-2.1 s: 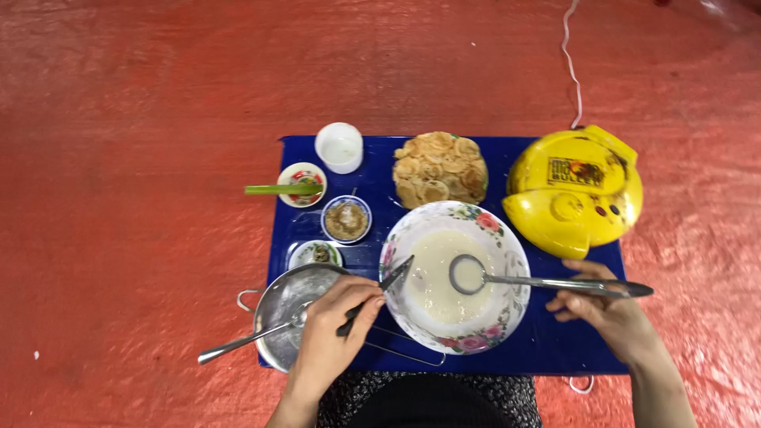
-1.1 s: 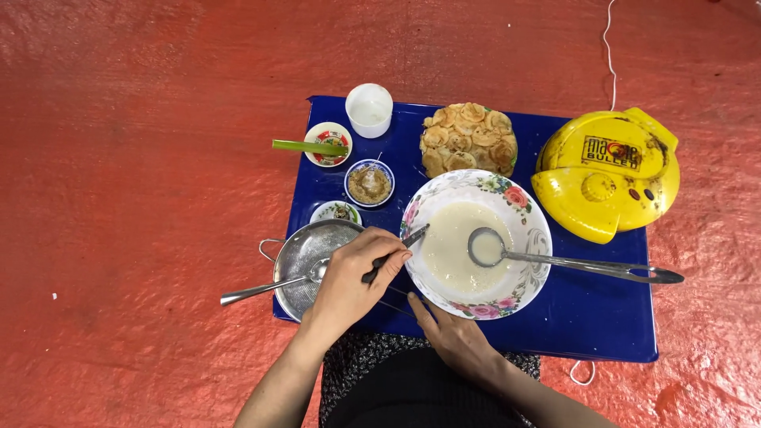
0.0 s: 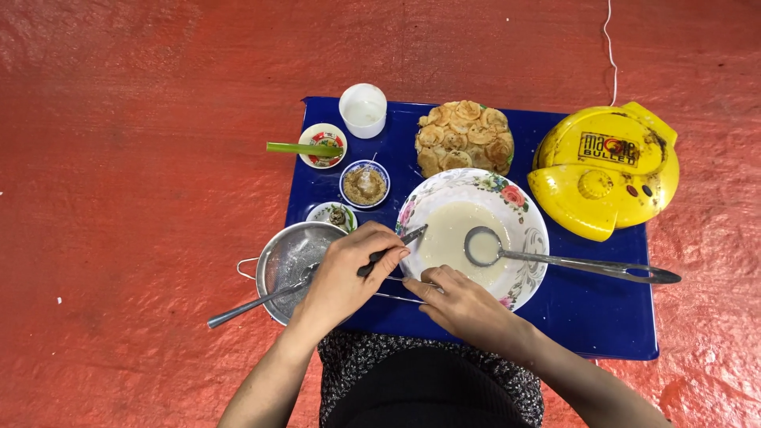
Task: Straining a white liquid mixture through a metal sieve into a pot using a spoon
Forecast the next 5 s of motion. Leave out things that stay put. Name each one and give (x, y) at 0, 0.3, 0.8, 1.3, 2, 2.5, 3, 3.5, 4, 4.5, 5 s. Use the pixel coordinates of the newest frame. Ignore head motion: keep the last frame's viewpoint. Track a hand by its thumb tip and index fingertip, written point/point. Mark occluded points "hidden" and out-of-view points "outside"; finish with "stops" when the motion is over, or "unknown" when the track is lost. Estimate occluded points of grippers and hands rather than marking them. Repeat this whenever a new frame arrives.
black chopsticks: (398, 245) (402, 242) (417, 248) (414, 256) (414, 247) (398, 246) (401, 250) (408, 255) (402, 256) (413, 251) (411, 255)
metal ladle: (549, 259) (549, 259) (549, 259) (505, 232) (532, 239) (520, 252) (541, 248) (518, 240) (523, 272) (489, 224) (530, 272)
left hand: (405, 250)/(404, 247) (402, 251)/(404, 249) (418, 263)/(420, 257) (418, 268)/(417, 269) (421, 266)/(417, 264) (391, 263)/(395, 256) (393, 280)/(398, 267) (411, 281)/(411, 271) (392, 276)/(396, 270) (420, 272)/(418, 263) (413, 270)/(412, 265)
right hand: (418, 307)/(405, 282) (427, 311)/(418, 276) (614, 315)/(630, 304) (527, 259)/(520, 248) (531, 279)/(532, 268) (582, 246)/(561, 254) (577, 349)/(589, 321) (521, 281)/(530, 265) (553, 297)/(538, 284) (505, 283)/(501, 262) (575, 264)/(565, 274)

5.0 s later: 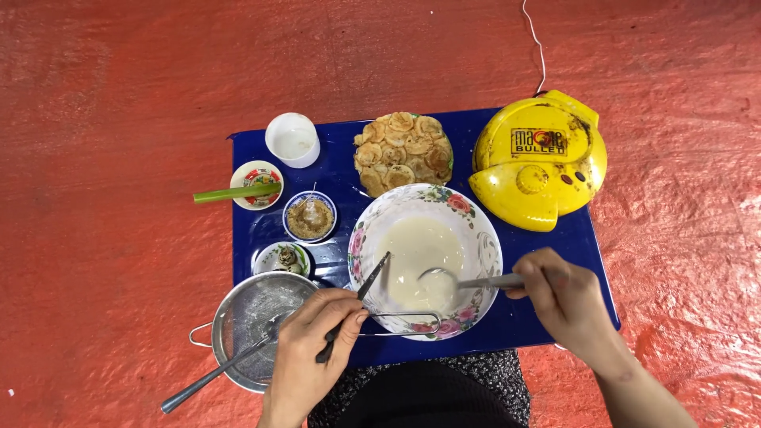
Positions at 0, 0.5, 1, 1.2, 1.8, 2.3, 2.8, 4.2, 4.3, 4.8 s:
black chopsticks: (359, 297) (337, 301) (358, 314) (358, 311) (356, 301) (363, 309) (374, 287) (353, 308) (355, 307) (364, 294)
metal ladle: (485, 282) (497, 257) (515, 260) (484, 273) (438, 246) (502, 270) (439, 247) (500, 252) (487, 262) (469, 252)
left hand: (363, 314)/(363, 307) (322, 321)/(331, 312) (347, 339)/(356, 329) (361, 339)/(362, 328) (365, 330)/(362, 321) (364, 334)/(365, 324) (392, 318)/(385, 304) (350, 337)/(351, 326) (357, 335)/(358, 326) (373, 317)/(370, 305)
right hand: (525, 268)/(518, 278) (570, 241)/(551, 248) (604, 330)/(584, 310) (520, 364)/(519, 324) (464, 289)/(460, 274) (550, 277)/(537, 272) (463, 307)/(457, 288) (571, 348)/(560, 326) (545, 381)/(537, 332) (493, 307)/(492, 287)

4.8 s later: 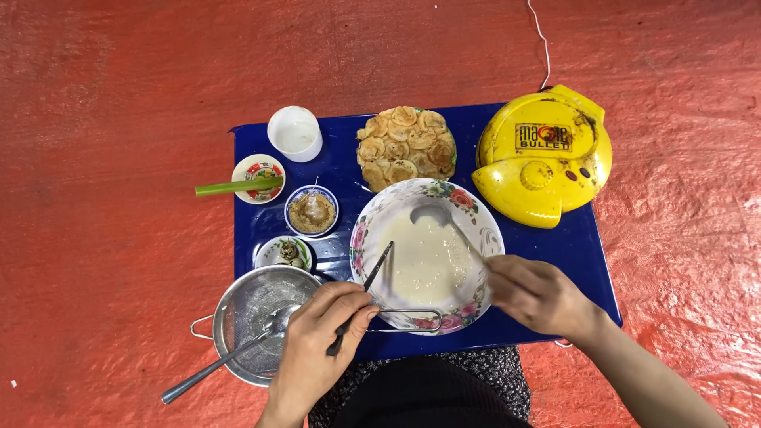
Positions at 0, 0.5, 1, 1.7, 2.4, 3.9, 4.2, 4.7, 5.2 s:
black chopsticks: (365, 288) (363, 296) (358, 302) (369, 285) (350, 296) (354, 299) (360, 301) (371, 291) (368, 295)
metal ladle: (471, 247) (495, 269) (486, 260) (491, 263) (501, 239) (485, 275) (502, 248) (452, 244) (491, 275)
left hand: (374, 311)/(371, 299) (363, 317)/(364, 306) (359, 329)/(361, 319) (378, 309)/(375, 301) (348, 321)/(352, 309) (356, 324)/(357, 314) (359, 328)/(362, 319) (380, 317)/(376, 310) (377, 316)/(374, 306)
right hand: (495, 303)/(494, 283) (553, 250)/(534, 262) (519, 358)/(526, 332) (505, 311)/(515, 296) (595, 250)/(556, 254) (543, 257)/(527, 265) (577, 302)/(556, 287) (462, 308)/(463, 283) (535, 239)/(522, 261)

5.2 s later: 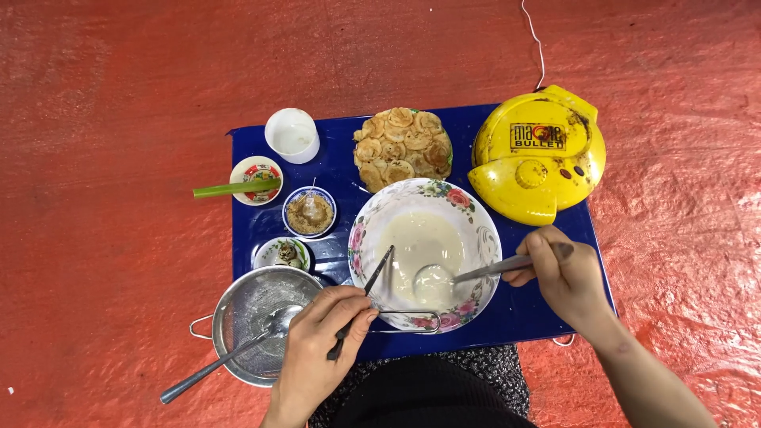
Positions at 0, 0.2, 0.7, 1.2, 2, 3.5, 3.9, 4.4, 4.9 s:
black chopsticks: (365, 292) (358, 293) (352, 296) (354, 303) (369, 284) (367, 295) (420, 293) (443, 288) (448, 291)
metal ladle: (486, 271) (482, 262) (509, 230) (504, 244) (493, 245) (500, 249) stops
left hand: (374, 313)/(371, 303) (362, 317)/(361, 306) (349, 321)/(354, 311) (350, 334)/(352, 321) (368, 295)/(367, 289) (365, 321)/(371, 312) (494, 352)/(464, 350) (504, 318)/(501, 327) (463, 366)/(479, 337)
right hand: (531, 236)/(518, 258) (539, 225)/(525, 245) (600, 285)/(579, 264) (567, 286)/(547, 276) (561, 216)/(543, 232) (666, 320)/(683, 301) (530, 322)/(525, 316) (584, 315)/(581, 311) (552, 321)/(547, 313)

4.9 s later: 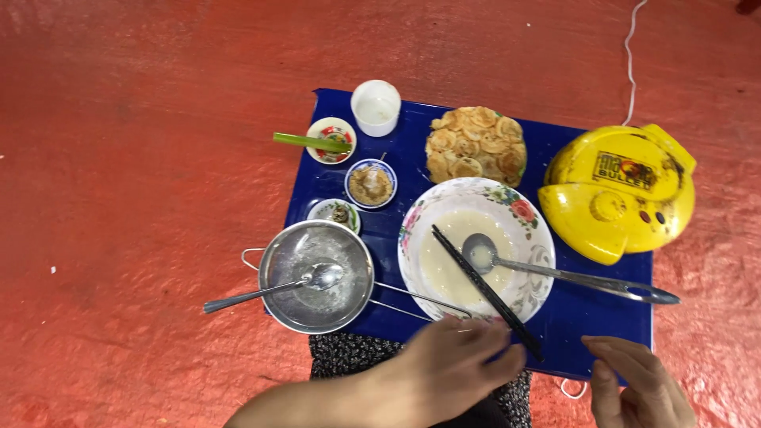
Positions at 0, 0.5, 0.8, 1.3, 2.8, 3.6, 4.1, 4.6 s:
metal sieve: (316, 277) (317, 278) (315, 274) (420, 225) (467, 236) (475, 240) stops
metal spoon: (276, 289) (273, 294) (274, 294) (250, 289) (274, 272) (413, 258) (407, 249) (404, 241)
left hand: (494, 371)/(520, 349) (225, 307)/(192, 275) (239, 299)/(239, 286) (149, 313)/(176, 314) (193, 267)/(213, 276) (388, 274)/(403, 266) (379, 261)/(391, 259) (374, 254)/(389, 252)
right hand: (599, 357)/(596, 347) (422, 326)/(408, 288) (412, 314)/(404, 283) (524, 306)/(525, 265) (559, 304)/(559, 281) (561, 314)/(564, 286) (564, 319)/(573, 285) (563, 315)/(570, 280)

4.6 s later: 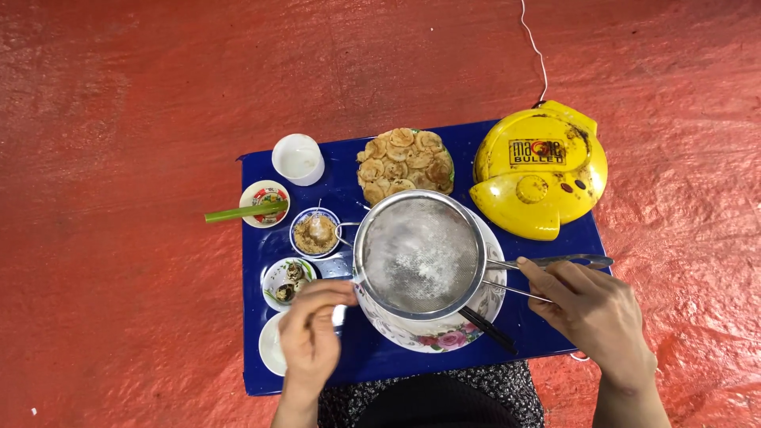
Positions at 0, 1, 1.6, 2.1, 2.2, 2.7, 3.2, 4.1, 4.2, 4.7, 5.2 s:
metal sieve: (420, 254) (430, 248) (428, 245) (440, 241) (452, 239) (458, 240) (458, 242) (436, 257) (433, 261) (431, 254) (434, 255)
metal spoon: (359, 278) (376, 291) (366, 278) (288, 308) (236, 352) (258, 371) (260, 361) (368, 287) (383, 297) (390, 292) (381, 303)
left hand: (328, 304)/(344, 297) (336, 321)/(351, 313) (326, 308)/(341, 302) (213, 356)/(229, 345) (128, 413)/(161, 395) (233, 382)/(241, 373) (230, 359)/(239, 358) (346, 320)/(354, 307) (364, 323)/(375, 310) (361, 322)/(373, 307) (354, 345)/(365, 333)
right hand: (527, 299)/(521, 265) (541, 292)/(534, 259) (536, 288)/(532, 256) (547, 276)/(540, 254) (553, 276)/(550, 252) (558, 268)/(553, 253) (557, 273)/(554, 255) (544, 297)/(538, 268) (545, 297)/(537, 267) (546, 285)/(536, 255) (539, 282)/(536, 253)

